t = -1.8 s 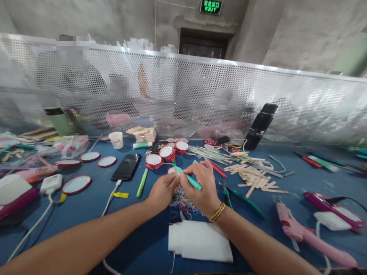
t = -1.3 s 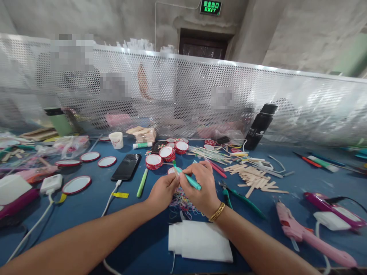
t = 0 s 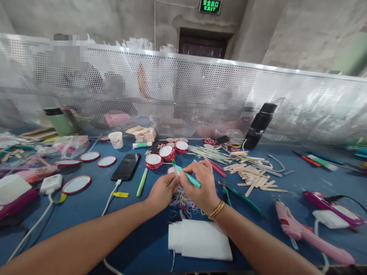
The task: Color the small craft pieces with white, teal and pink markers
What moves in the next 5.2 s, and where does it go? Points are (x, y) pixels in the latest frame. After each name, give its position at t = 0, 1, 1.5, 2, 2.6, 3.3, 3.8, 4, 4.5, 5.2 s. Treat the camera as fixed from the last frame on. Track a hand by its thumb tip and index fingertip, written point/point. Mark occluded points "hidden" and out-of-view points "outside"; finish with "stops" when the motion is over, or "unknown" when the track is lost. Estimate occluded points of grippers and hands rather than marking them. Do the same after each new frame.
teal marker: (189, 177) (190, 178) (190, 177) (190, 178) (189, 180) (195, 169) stops
right hand: (183, 172)/(185, 177) (184, 172)/(186, 177) (184, 171)/(186, 176) (184, 172)/(186, 177) (183, 173)/(185, 177) (185, 167)/(185, 166) (181, 172)/(187, 167) stops

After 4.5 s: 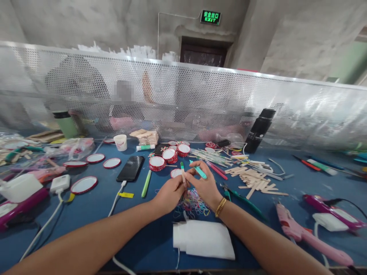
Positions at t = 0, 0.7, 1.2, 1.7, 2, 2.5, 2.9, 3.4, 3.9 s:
left hand: (188, 182)/(185, 192) (188, 180)/(186, 190) (187, 179)/(186, 189) (187, 180)/(184, 190) (187, 180)/(185, 190) (188, 180)/(185, 189) (188, 179)/(184, 190) (188, 178)/(184, 190) (186, 176)/(184, 184)
right hand: (185, 173)/(191, 168) (185, 174)/(191, 168) (185, 174)/(191, 168) (184, 174)/(190, 168) (184, 174)/(190, 168) (185, 173)/(190, 168) (183, 174)/(188, 168) (183, 173)/(187, 166) (196, 166)/(192, 160)

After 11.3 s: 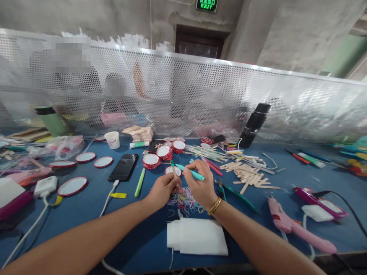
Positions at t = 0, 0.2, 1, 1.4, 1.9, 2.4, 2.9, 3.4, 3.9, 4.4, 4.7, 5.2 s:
right hand: (187, 169)/(187, 175) (185, 170)/(186, 176) (186, 170)/(186, 175) (186, 170)/(186, 175) (185, 170)/(186, 176) (186, 170)/(186, 175) (185, 170)/(185, 175) (186, 169)/(186, 175) (185, 170)/(185, 175) (177, 172)/(179, 165) (178, 173)/(180, 165) (180, 172)/(183, 163)

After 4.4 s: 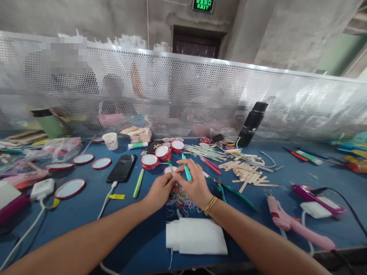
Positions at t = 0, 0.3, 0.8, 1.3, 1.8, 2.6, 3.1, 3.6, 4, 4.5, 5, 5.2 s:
teal marker: (186, 167) (188, 168) (191, 167) (189, 169) (189, 169) (195, 169) (188, 171) stops
right hand: (175, 172)/(177, 165) (177, 173)/(178, 165) (178, 172)/(181, 163) (177, 174)/(180, 165) (177, 174)/(179, 165) (188, 162)/(182, 159) (185, 169)/(186, 175) stops

